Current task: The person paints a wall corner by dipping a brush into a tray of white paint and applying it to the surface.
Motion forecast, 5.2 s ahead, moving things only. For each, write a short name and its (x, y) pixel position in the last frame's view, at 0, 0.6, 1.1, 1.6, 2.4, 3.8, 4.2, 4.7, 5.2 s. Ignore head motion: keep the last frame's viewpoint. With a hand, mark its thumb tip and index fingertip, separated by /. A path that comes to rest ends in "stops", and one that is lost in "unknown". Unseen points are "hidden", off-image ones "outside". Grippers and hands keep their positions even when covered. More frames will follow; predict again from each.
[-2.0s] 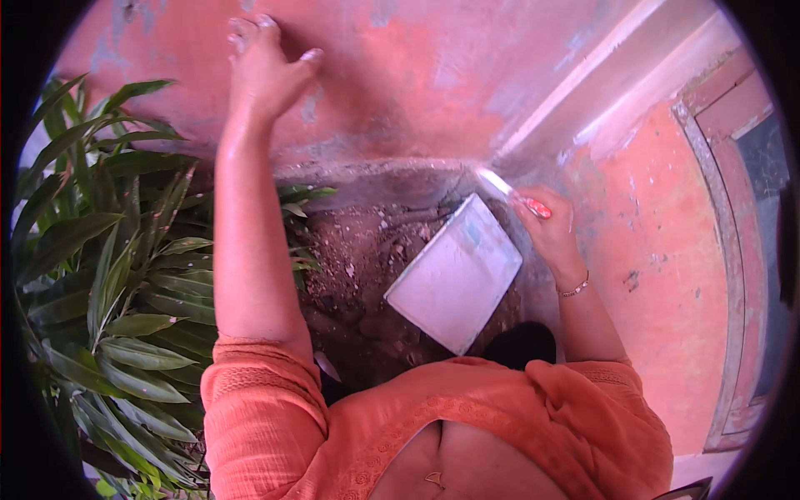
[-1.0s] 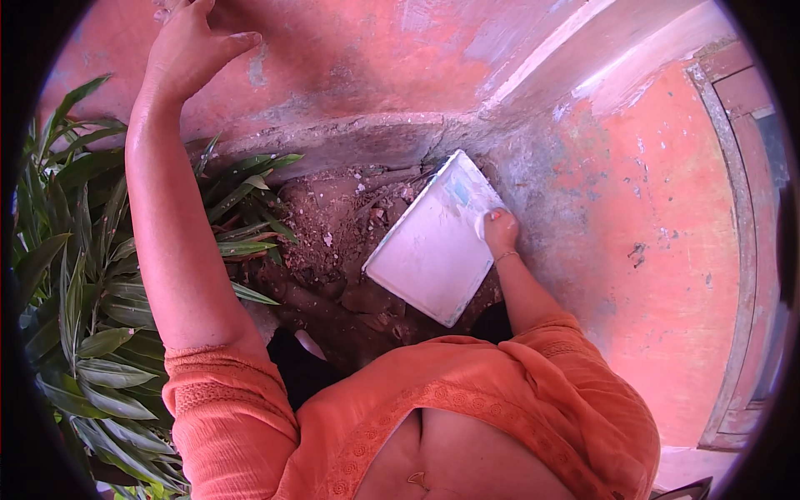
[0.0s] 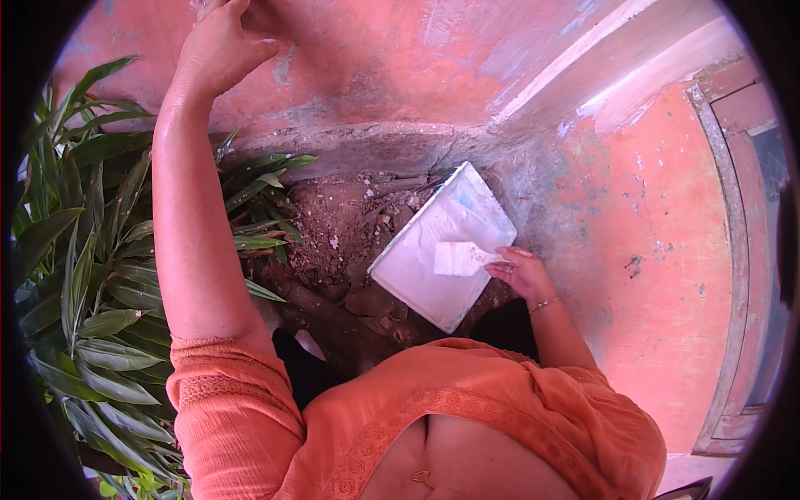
paintbrush with red-orange handle: (472, 259) (533, 246) (675, 21) hidden hidden (218, 68) hidden (246, 52) hidden
left hand: (259, 36)/outside (271, 33)/outside (269, 45)/outside (228, 29)/outside unknown
right hand: (503, 246)/(498, 246) (568, 239)/(555, 240) (722, 105)/(705, 70) unknown

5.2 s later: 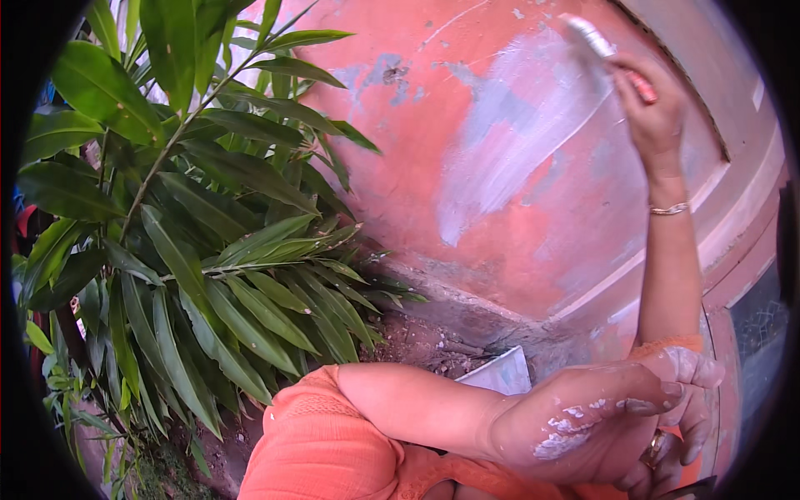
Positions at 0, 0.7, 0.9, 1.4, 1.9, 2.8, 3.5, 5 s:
paintbrush with red-orange handle: (606, 52) (628, 21) (553, 40) (589, 7) (650, 53) (658, 64) (628, 70) (617, 143)
left hand: (684, 369)/(721, 370) (674, 400)/(715, 378) (651, 352)/(692, 336) (611, 319)/(644, 298) (610, 307)/(636, 281) (534, 224)/(557, 179) (525, 205)/(544, 160) (472, 173)/(489, 132)
right hand: (622, 69)/(621, 53) (620, 48)/(614, 34) (564, 65)/(555, 50) (606, 31)/(597, 21) (640, 67)/(635, 51) (657, 89)/(651, 75) (622, 68)/(616, 51) (628, 156)/(626, 145)

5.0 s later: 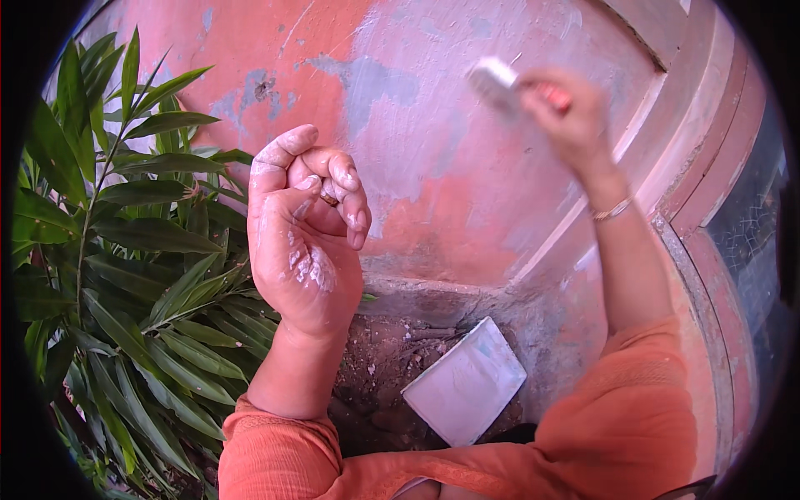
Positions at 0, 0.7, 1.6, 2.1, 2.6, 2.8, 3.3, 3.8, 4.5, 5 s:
paintbrush with red-orange handle: (512, 81) (462, 235) (412, 242) (372, 145) (347, 20) (341, 20) (321, 56) (328, 207) (318, 62) outside
left hand: (294, 176)/(311, 123) (301, 179)/(320, 128) (255, 174)/(278, 124) (210, 174)/(235, 116) (165, 172)/(189, 113) (161, 180)/(183, 118) (150, 187)/(168, 122) (152, 185)/(169, 123) (199, 175)/(213, 121) (205, 174)/(219, 123)
right hand: (529, 91)/(524, 80) (477, 245)/(477, 243) (421, 263)/(421, 261) (374, 191)/(376, 188) (339, 22)/(338, 16) (324, 71)/(330, 63) (331, 93)/(315, 84) (331, 238)/(329, 228) (327, 85)/(318, 77) outside

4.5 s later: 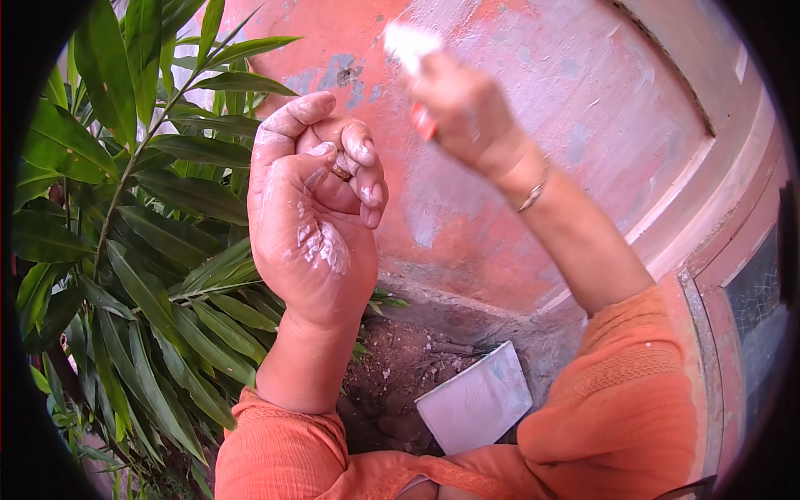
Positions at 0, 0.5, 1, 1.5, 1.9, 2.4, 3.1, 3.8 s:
paintbrush with red-orange handle: (415, 62) (483, 8) outside outside outside (393, 2) (507, 11) outside
left hand: (303, 148)/(326, 93) (309, 150)/(330, 97) (322, 157)/(338, 97) (300, 160)/(314, 100) (275, 161)/(290, 98) (290, 158)/(300, 99) (336, 173)/(352, 115) (347, 175)/(354, 115)
right hand: (420, 88)/(413, 77) outside outside outside outside outside (499, 9)/(500, 5) (485, 25)/(480, 17)

